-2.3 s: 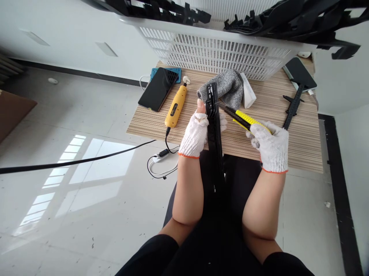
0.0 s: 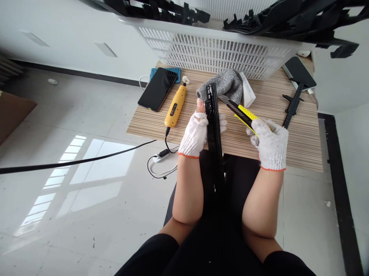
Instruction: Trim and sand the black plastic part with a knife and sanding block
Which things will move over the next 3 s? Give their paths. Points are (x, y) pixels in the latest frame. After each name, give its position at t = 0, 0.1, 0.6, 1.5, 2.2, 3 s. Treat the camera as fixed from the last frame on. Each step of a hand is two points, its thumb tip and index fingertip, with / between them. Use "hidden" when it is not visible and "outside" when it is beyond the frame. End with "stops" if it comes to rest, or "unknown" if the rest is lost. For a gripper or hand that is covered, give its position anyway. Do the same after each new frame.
yellow and black utility knife: (245, 117) (240, 123) (239, 124) (243, 119) (244, 117) (241, 120)

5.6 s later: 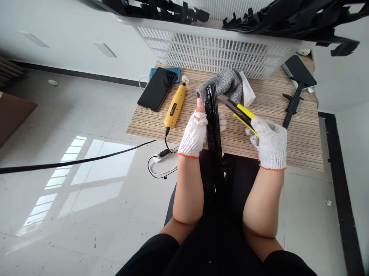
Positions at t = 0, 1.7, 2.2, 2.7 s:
right hand: (250, 117)/(251, 124) (245, 120)/(248, 126) (248, 119)/(249, 125) (256, 113)/(256, 122)

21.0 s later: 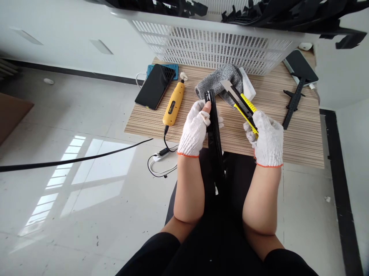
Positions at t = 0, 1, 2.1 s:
yellow and black utility knife: (244, 107) (246, 109) (241, 114)
right hand: (252, 106)/(250, 117) (250, 112)/(248, 119) (242, 113)/(246, 121)

